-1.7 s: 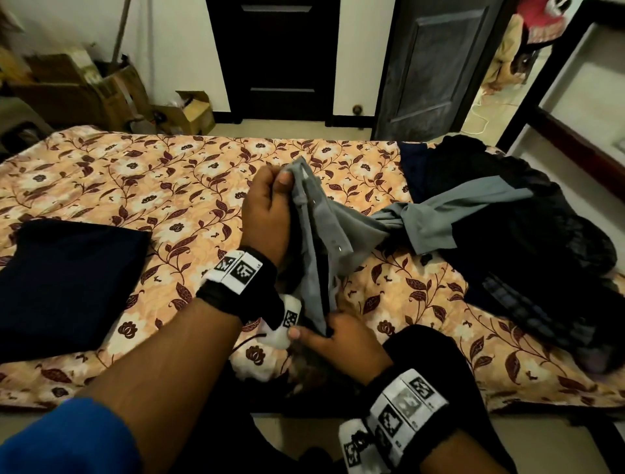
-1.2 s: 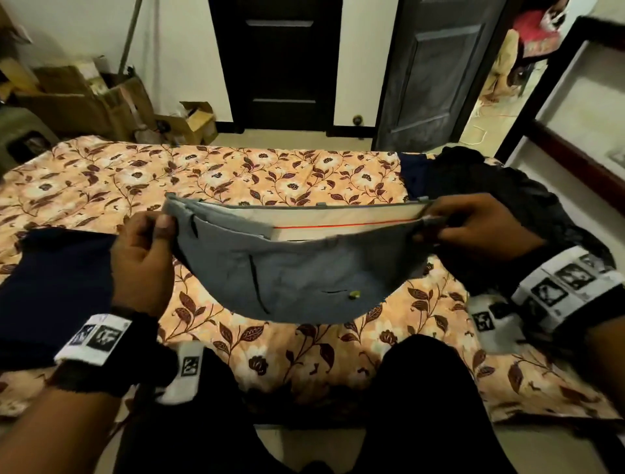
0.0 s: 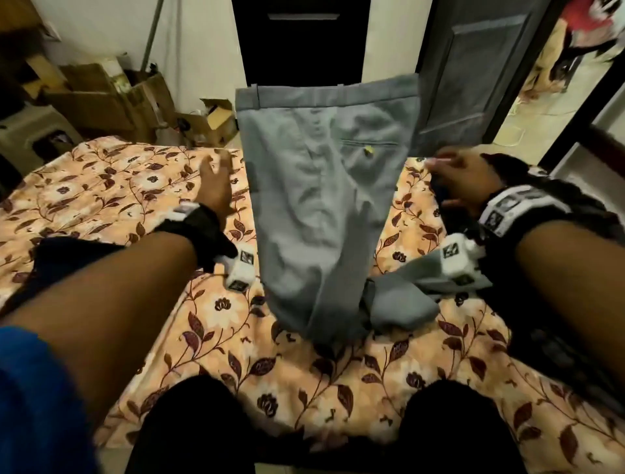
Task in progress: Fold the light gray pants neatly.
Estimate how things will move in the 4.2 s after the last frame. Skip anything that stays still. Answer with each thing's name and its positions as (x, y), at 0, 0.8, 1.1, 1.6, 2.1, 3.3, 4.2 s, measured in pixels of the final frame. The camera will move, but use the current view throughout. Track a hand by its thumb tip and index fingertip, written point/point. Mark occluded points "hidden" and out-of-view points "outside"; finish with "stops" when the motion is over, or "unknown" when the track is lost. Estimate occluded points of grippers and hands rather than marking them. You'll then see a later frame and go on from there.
light gray pants: (322, 225) (332, 237) (324, 276) (315, 282) (316, 287) (335, 301) (337, 286)
left hand: (235, 149)/(223, 151) (332, 273)/(325, 267) (312, 313)/(307, 323) (297, 329)/(292, 329) (327, 376)/(326, 388) (322, 385)/(306, 375) (327, 323)/(343, 319)
right hand: (426, 159)/(432, 150) (353, 280)/(345, 278) (363, 335)/(367, 327) (355, 370)/(350, 335) (345, 361)/(348, 371) (402, 368)/(397, 369) (381, 343)/(374, 332)

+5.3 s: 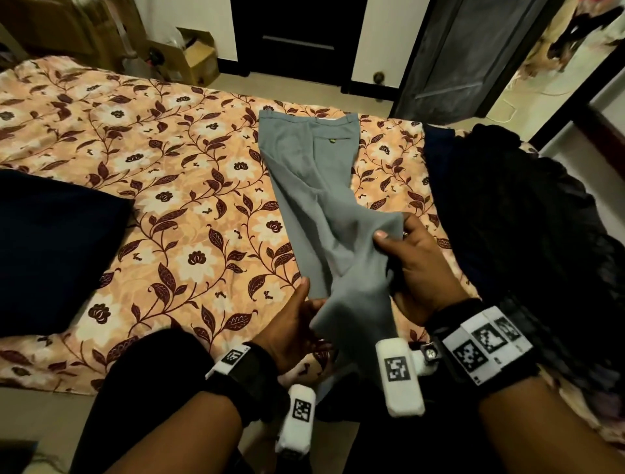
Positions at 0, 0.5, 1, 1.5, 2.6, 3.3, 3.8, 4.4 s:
light gray pants: (332, 230) (321, 249) (314, 228) (321, 243) (310, 308) (303, 318) (304, 300) (318, 120)
left hand: (311, 281)/(345, 304) (295, 299)/(289, 294) (306, 291)/(279, 287) (328, 307)/(339, 310) (278, 405)/(270, 408) (265, 437)/(264, 408) (255, 409)/(252, 374) (291, 70)/(271, 51)
right hand: (374, 235)/(373, 220) (370, 300)/(385, 289) (348, 294)/(357, 280) (346, 324)/(349, 324) (349, 372)/(336, 351) (350, 464)/(353, 381) (354, 462)/(348, 374) (370, 73)/(381, 68)

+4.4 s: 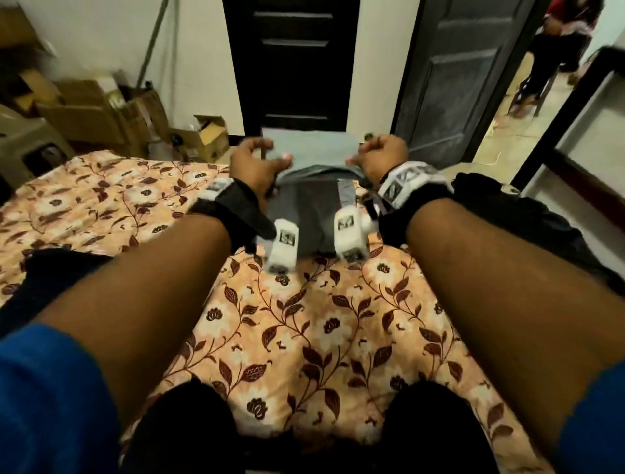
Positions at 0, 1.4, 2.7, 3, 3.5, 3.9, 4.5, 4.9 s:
light gray pants: (311, 195) (313, 285) (317, 310) (303, 228) (303, 278) (304, 286) (306, 299) (302, 316)
left hand: (287, 162)/(271, 151) (276, 249)/(278, 250) (275, 278)/(271, 251) (244, 185)/(229, 191) (290, 336)/(287, 346) (294, 377)/(297, 372) (291, 372)/(294, 367) (287, 409)/(279, 409)
right hand: (348, 158)/(355, 156) (347, 263)/(353, 262) (364, 283)/(353, 267) (362, 172)/(372, 172) (327, 341)/(334, 344) (345, 367)/(352, 365) (352, 388)/(359, 385) (364, 418)/(356, 388)

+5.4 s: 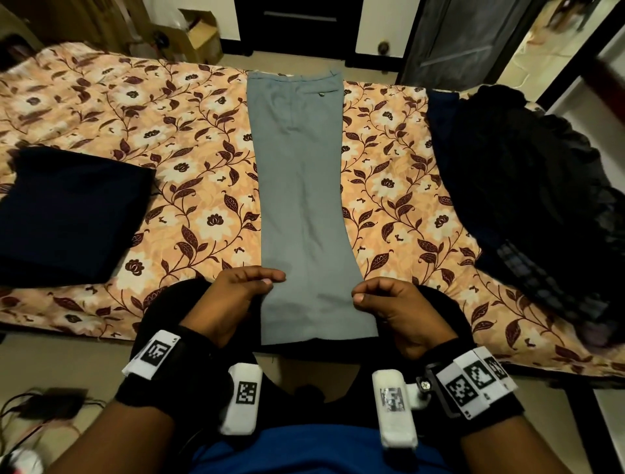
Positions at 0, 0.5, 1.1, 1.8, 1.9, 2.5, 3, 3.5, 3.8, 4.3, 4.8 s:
light gray pants: (303, 205) (301, 167) (297, 148) (307, 205) (307, 206) (307, 221) (311, 214) (308, 208) stops
left hand: (265, 288)/(281, 275) (265, 233)/(273, 239) (271, 200)/(266, 206) (268, 265)/(254, 265) (264, 243)/(252, 246) (277, 203)/(263, 208) (283, 176)/(274, 175) (293, 281)/(286, 282) (285, 284)/(280, 283) (299, 260)/(298, 243) (317, 244)/(302, 223)
right hand: (354, 303)/(354, 297) (350, 218)/(343, 225) (323, 205)/(329, 202) (342, 265)/(363, 272) (336, 255)/(356, 263) (310, 192)/(313, 194) (335, 171)/(340, 171) (359, 286)/(352, 278) (358, 288)/(364, 283) (340, 264)/(335, 258) (345, 244)/(357, 226)

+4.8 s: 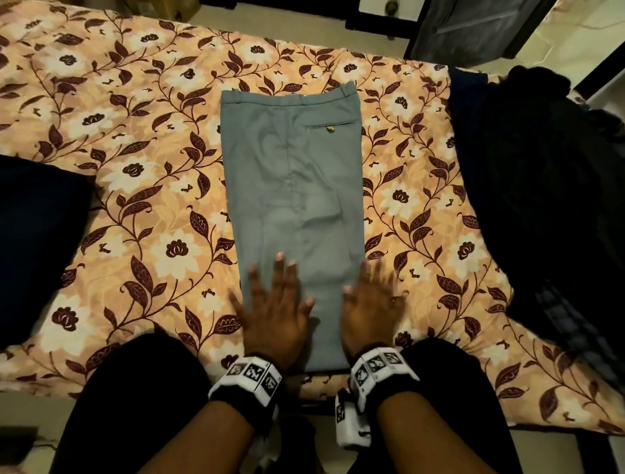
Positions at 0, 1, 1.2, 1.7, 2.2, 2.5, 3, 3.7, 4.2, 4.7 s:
light gray pants: (298, 225) (298, 225) (298, 225) (298, 233) (300, 238) (299, 234) (301, 232) (298, 221) (299, 256) (296, 270)
left hand: (311, 295)/(291, 260) (303, 234)/(291, 208) (269, 280)/(236, 259) (265, 342)/(258, 350) (247, 331)/(242, 320) (265, 251)/(258, 242) (277, 195)/(267, 208) (265, 320)/(250, 320) (236, 376)/(218, 333) (198, 326)/(221, 346)
right hand: (347, 289)/(363, 262) (318, 236)/(322, 209) (358, 267)/(377, 258) (360, 349)/(370, 344) (352, 340)/(358, 347) (343, 278)/(355, 267) (321, 205)/(321, 204) (352, 330)/(362, 320) (377, 392)/(379, 359) (423, 420)/(405, 354)

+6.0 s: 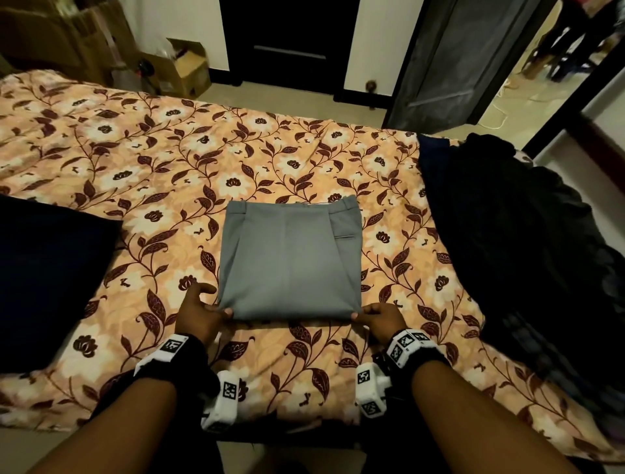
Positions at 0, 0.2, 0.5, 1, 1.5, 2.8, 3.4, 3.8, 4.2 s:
light gray pants: (291, 260) (289, 262) (290, 262) (289, 270) (289, 270) (293, 275) (106, 293) outside outside
left hand: (230, 314)/(215, 293) (227, 318)/(208, 303) (219, 324)/(216, 309) (222, 313)/(214, 299) (270, 294)/(249, 272) (251, 269)/(242, 270) (18, 315)/outside outside outside
right hand: (354, 321)/(357, 320) (353, 322)/(352, 326) (351, 330)/(353, 327) (368, 315)/(364, 307) (321, 300)/(337, 278) (330, 281)/(330, 266) (150, 243)/(123, 218) (32, 220)/(15, 203) (31, 237)/(20, 197)

